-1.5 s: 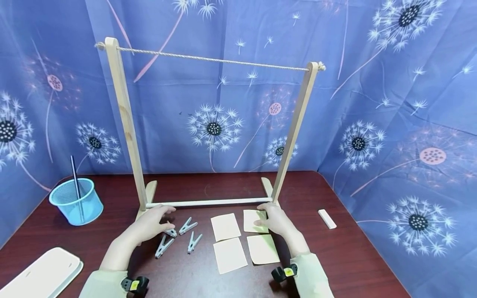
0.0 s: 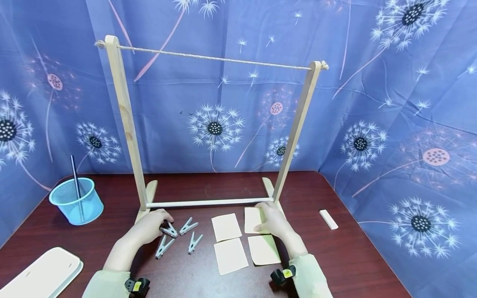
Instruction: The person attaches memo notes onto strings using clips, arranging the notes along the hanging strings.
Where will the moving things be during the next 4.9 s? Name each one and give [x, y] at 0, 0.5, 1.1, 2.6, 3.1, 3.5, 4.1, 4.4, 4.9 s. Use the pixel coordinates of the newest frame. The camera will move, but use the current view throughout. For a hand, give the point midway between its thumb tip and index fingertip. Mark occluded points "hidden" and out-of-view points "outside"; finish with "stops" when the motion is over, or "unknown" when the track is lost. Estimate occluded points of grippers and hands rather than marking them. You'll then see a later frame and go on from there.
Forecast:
yellow memo note: [256, 220] [256, 220] [256, 212] [260, 209] [261, 207] [261, 207] [263, 199] [266, 186] [275, 151]
gray-blue clothespin: [169, 230] [169, 229] [173, 223] [186, 202] [190, 200] [192, 197] [202, 180] [214, 160] [238, 122]
left hand: [169, 228] [170, 227] [172, 223] [184, 199] [188, 195] [192, 191] [203, 174] [215, 154] [240, 116]
right hand: [257, 218] [259, 213] [263, 208] [266, 205] [266, 204] [266, 203] [270, 193] [274, 179] [284, 146]

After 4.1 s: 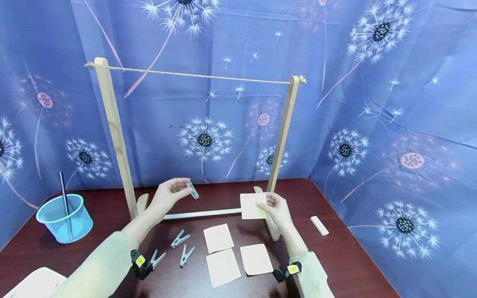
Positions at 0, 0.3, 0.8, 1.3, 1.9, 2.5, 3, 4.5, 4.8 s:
yellow memo note: [253, 206] [255, 193] [262, 158] [265, 124] [265, 107] [265, 105] stops
gray-blue clothespin: [192, 190] [203, 170] [223, 131] [250, 94] [272, 64] [271, 64] [270, 70] [269, 81] [269, 80]
left hand: [193, 184] [205, 164] [227, 126] [255, 86] [278, 54] [278, 52] [276, 55] [278, 67] [279, 66]
right hand: [260, 201] [263, 187] [271, 153] [275, 118] [278, 100] [278, 97] [279, 98] [279, 97] [278, 101]

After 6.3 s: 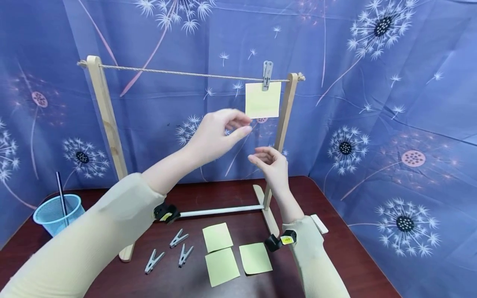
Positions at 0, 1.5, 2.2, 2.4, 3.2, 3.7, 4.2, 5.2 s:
yellow memo note: [218, 238] [218, 238] [216, 237] [216, 238] [217, 238] [218, 234] [219, 229] [218, 227]
left hand: [252, 125] [186, 230] [185, 236] [185, 236] [184, 234] [183, 231] stops
right hand: [253, 152] [217, 217] [215, 232] [215, 233] [216, 235] [217, 231] [221, 221] [225, 224]

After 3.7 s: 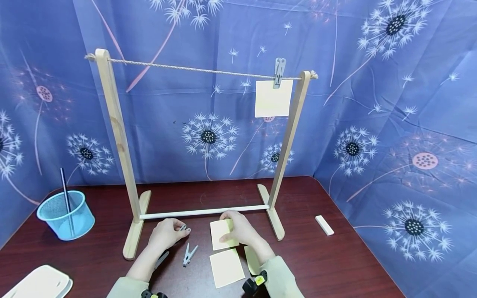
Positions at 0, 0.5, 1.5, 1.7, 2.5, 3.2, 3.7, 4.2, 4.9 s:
yellow memo note: [224, 234] [225, 229] [223, 227] [223, 226] [225, 222] [225, 222] [226, 217] [229, 210] [234, 185]
gray-blue clothespin: [182, 229] [183, 229] [181, 229] [182, 230] [184, 230] [190, 226] [191, 219] [192, 208] [200, 189]
left hand: [188, 230] [187, 230] [186, 229] [188, 229] [192, 225] [198, 221] [197, 212] [198, 201] [203, 182]
right hand: [222, 231] [226, 221] [230, 224] [229, 224] [231, 221] [230, 220] [232, 216] [235, 210] [240, 186]

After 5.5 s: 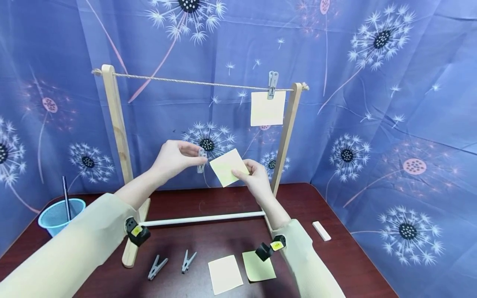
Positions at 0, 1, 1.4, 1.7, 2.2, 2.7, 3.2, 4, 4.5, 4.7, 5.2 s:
yellow memo note: [230, 167] [233, 123] [234, 113] [234, 110] [233, 109] [233, 108] [234, 108] [235, 108] [232, 106] stops
gray-blue clothespin: [201, 161] [212, 95] [229, 73] [230, 68] [235, 68] [234, 74] [235, 75] [237, 84] stops
left hand: [207, 155] [217, 89] [234, 68] [234, 59] [241, 57] [240, 59] [241, 60] [244, 72] [244, 72] [244, 69] [241, 71]
right hand: [235, 169] [241, 126] [241, 115] [240, 113] stops

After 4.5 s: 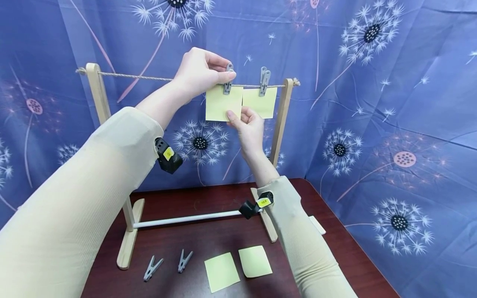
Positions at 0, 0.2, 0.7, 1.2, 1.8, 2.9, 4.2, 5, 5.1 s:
left hand: [234, 68] [234, 66] [231, 68] [210, 71] [193, 158] [163, 244] [159, 263] [159, 261] [159, 259]
right hand: [231, 110] [229, 114] [232, 124] [237, 148] [239, 190] [243, 236] [253, 254] stops

